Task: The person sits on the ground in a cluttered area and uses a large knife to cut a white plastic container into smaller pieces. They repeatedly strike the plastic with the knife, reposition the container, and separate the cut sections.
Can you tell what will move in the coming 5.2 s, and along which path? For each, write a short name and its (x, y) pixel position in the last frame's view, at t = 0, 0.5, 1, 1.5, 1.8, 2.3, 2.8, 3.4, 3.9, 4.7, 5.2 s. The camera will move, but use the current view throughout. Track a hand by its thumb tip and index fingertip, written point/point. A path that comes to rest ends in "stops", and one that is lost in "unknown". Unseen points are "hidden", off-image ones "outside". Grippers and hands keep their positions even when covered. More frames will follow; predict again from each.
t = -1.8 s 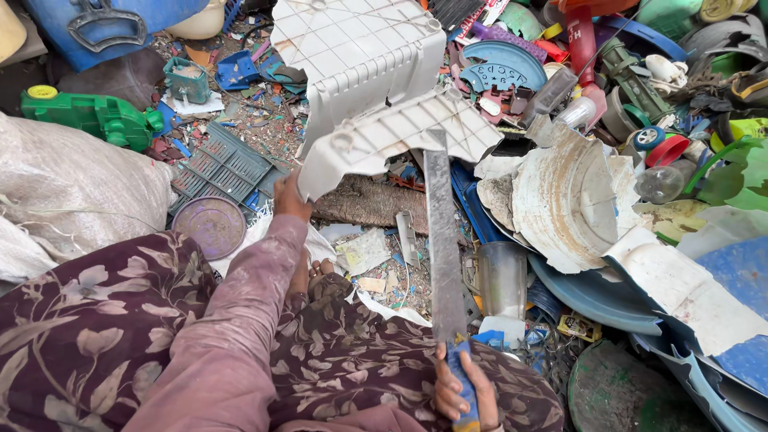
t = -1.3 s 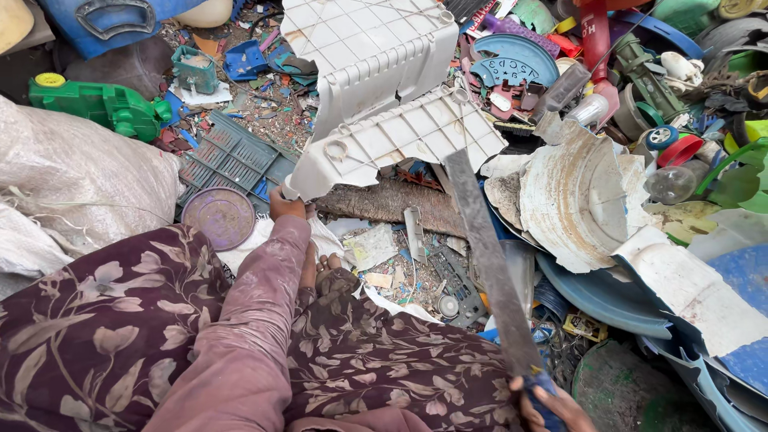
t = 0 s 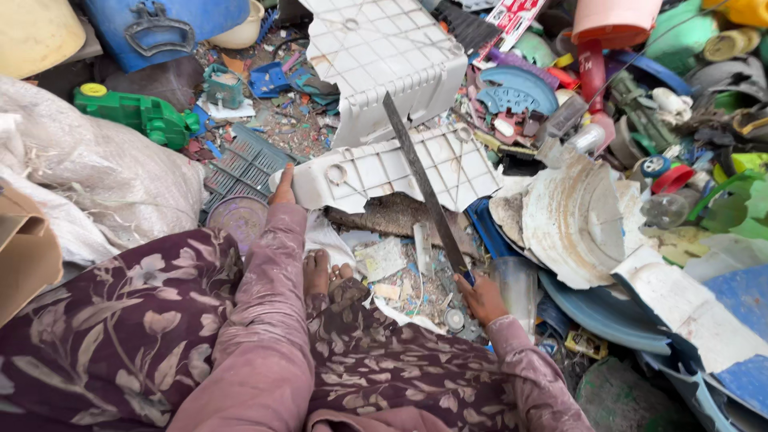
large knife with blue handle: (428, 194) (576, 128) (421, 188) (403, 191) (396, 198) (411, 209) (552, 159) (390, 222) (388, 250) (417, 316) (413, 233)
ribbed white plastic corner section: (402, 170) (400, 166) (398, 169) (409, 164) (447, 167) (456, 170) (423, 167) (457, 166) stops
flat white plastic piece: hidden hidden hidden hidden hidden hidden hidden (312, 130) (361, 139) (427, 207) (449, 212)
left hand: (288, 160)/(292, 173) (285, 166)/(292, 180) (291, 165)/(292, 183) (288, 128)/(258, 142) (354, 110)/(299, 112) (314, 126)/(282, 119) (281, 148)/(272, 149) (307, 124)/(280, 120) (368, 136)/(363, 121) (433, 277)/(446, 274) (427, 297)/(448, 266)
right hand: (452, 272)/(460, 285) (522, 230)/(507, 237) (439, 272)/(447, 277) (407, 278)/(412, 291) (387, 277)/(390, 291) (388, 280)/(391, 292) (475, 234)/(459, 244) (395, 292)/(401, 308) (393, 303)/(405, 305) (464, 252)/(454, 252) (493, 254)/(493, 251)

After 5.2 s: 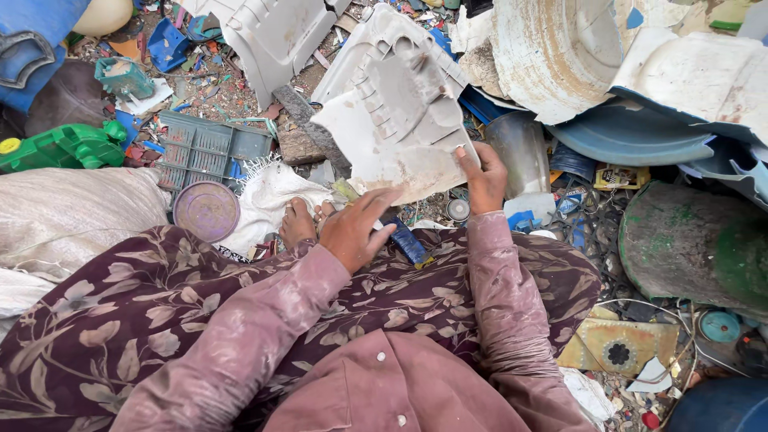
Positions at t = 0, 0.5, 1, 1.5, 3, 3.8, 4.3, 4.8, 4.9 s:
large knife with blue handle: (348, 174) (342, 175) (344, 176) (350, 174) (394, 213) (555, 165) (390, 158) (312, 146) (318, 160)
ribbed white plastic corner section: (378, 42) (378, 42) (378, 42) (387, 78) (330, 123) (326, 117) (311, 115) (318, 127) (320, 128)
stained curved white bucket fragment: (558, 50) (558, 50) (558, 50) (558, 50) (558, 50) (514, 50) (457, 52) stops
left hand: (391, 229)/(396, 191) (369, 220)/(367, 192) (378, 227)/(374, 204) (386, 233)/(382, 210) (283, 176)/(265, 171) (298, 183)/(286, 169) (297, 174)/(283, 161) (323, 198)/(307, 183) (326, 197)/(309, 183)

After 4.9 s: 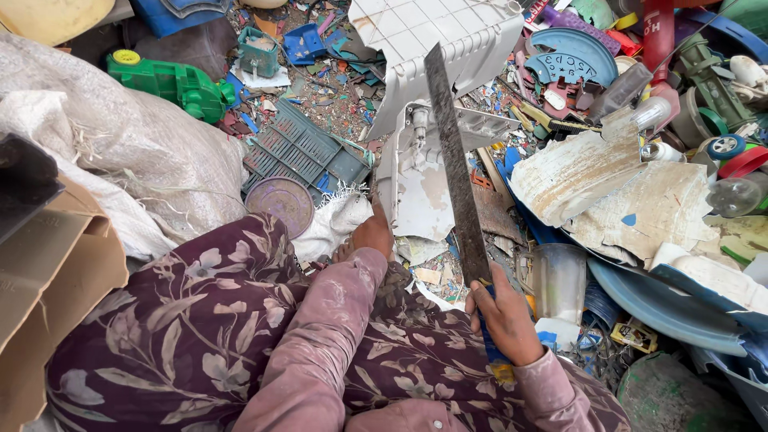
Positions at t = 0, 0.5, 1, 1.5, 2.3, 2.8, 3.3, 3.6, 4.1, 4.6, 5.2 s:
large knife with blue handle: (466, 210) (710, 189) (455, 206) (458, 217) (443, 201) (485, 212) (460, 217) (515, 237) (566, 221) (504, 196) (519, 203)
ribbed white plastic corner section: (430, 168) (433, 171) (426, 169) (427, 175) (429, 169) (431, 178) (434, 182) (446, 183) (448, 177) (446, 183) (443, 183)
left hand: (383, 223)/(373, 203) (381, 226)/(372, 205) (381, 229)/(373, 209) (384, 230)/(374, 208) (388, 231)/(380, 213) (388, 234)/(381, 214) stops
right hand: (475, 284)/(474, 266) (618, 251)/(643, 231) (453, 285)/(454, 274) (463, 279)/(449, 261) (446, 275)/(450, 264) (503, 277)/(493, 270) (457, 288)/(453, 280) (488, 304)/(484, 300) (511, 306)/(507, 304) (490, 281)/(491, 277) (506, 283)/(504, 267)

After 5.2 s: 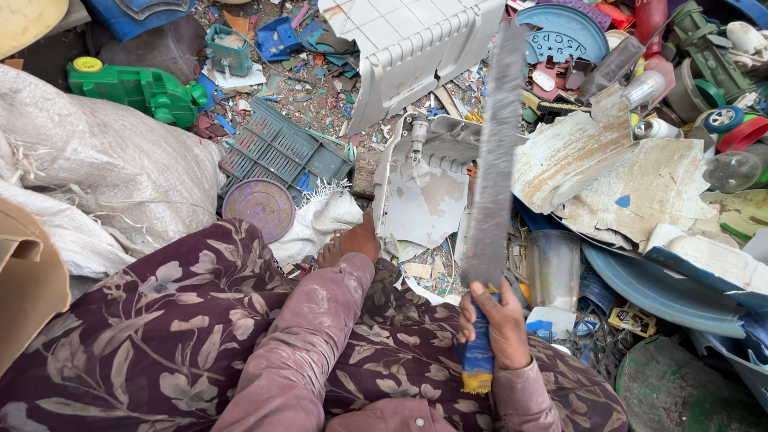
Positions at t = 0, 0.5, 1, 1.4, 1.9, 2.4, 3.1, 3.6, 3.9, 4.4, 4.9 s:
large knife with blue handle: (493, 198) (457, 222) (466, 217) (510, 285) (492, 249) stops
white plastic float valve: (418, 149) (418, 149) (418, 149) (418, 149) (418, 149) (420, 132) (426, 166) (436, 170) (426, 157) (426, 157) (426, 146)
stained curved white bucket fragment: (570, 158) (570, 158) (570, 158) (579, 152) (533, 113) stops
right hand: (481, 283)/(480, 266) (457, 278)/(459, 269) (469, 280)/(459, 277) (487, 342)/(486, 340) (496, 256)/(516, 231) (402, 143)/(424, 139) (430, 131)/(420, 138) (418, 160)/(433, 145) (445, 178)/(454, 163) (428, 158)/(432, 100) (411, 136)/(436, 82)

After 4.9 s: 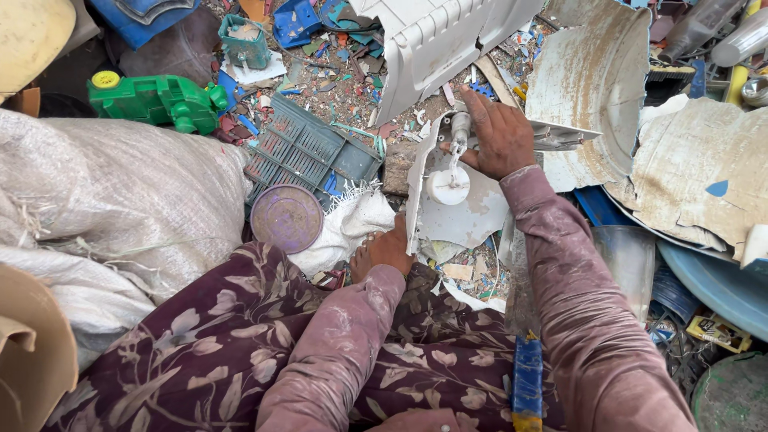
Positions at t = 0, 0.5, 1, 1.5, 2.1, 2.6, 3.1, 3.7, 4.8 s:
ribbed white plastic corner section: (462, 182) (457, 194) (465, 188) (460, 195) (437, 152) (409, 132) (446, 122) (407, 134) (436, 102)
white plastic float valve: (454, 162) (443, 144) (537, 64) (560, 82) (681, 275) (583, 236) hidden hidden hidden
left hand: (413, 255)/(399, 218) (409, 260)/(397, 220) (402, 262)/(398, 223) (409, 260)/(399, 220) (392, 222)/(376, 225) (384, 216)/(360, 234) (435, 238)/(409, 254) (378, 216)/(356, 233) (381, 171)/(380, 162)
right hand: (437, 148)/(463, 85) (456, 110)/(466, 102) (517, 72)/(484, 111) (527, 95)/(506, 114) (705, 282)/(638, 301) (593, 278)/(579, 279) outside (704, 291)/(681, 270) (546, 282)/(527, 276)

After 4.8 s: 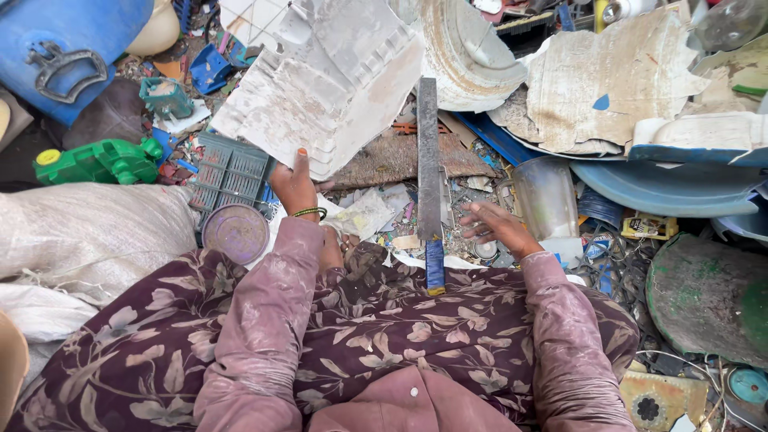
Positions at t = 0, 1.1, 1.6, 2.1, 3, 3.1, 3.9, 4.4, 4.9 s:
large knife with blue handle: (430, 186) (430, 186) (430, 186) (430, 186) (433, 176) (436, 179) (435, 190) (487, 154) (569, 139)
large white plastic container: (258, 18) (258, 18) hidden hidden (319, 23) (329, 25) outside outside (449, 3)
ribbed white plastic corner section: (326, 84) (650, 125) hidden hidden hidden hidden hidden hidden hidden
left hand: (301, 154)/(301, 149) (397, 130)/(398, 107) unknown
right hand: (476, 206)/(466, 209) (717, 236)/(707, 212) unknown

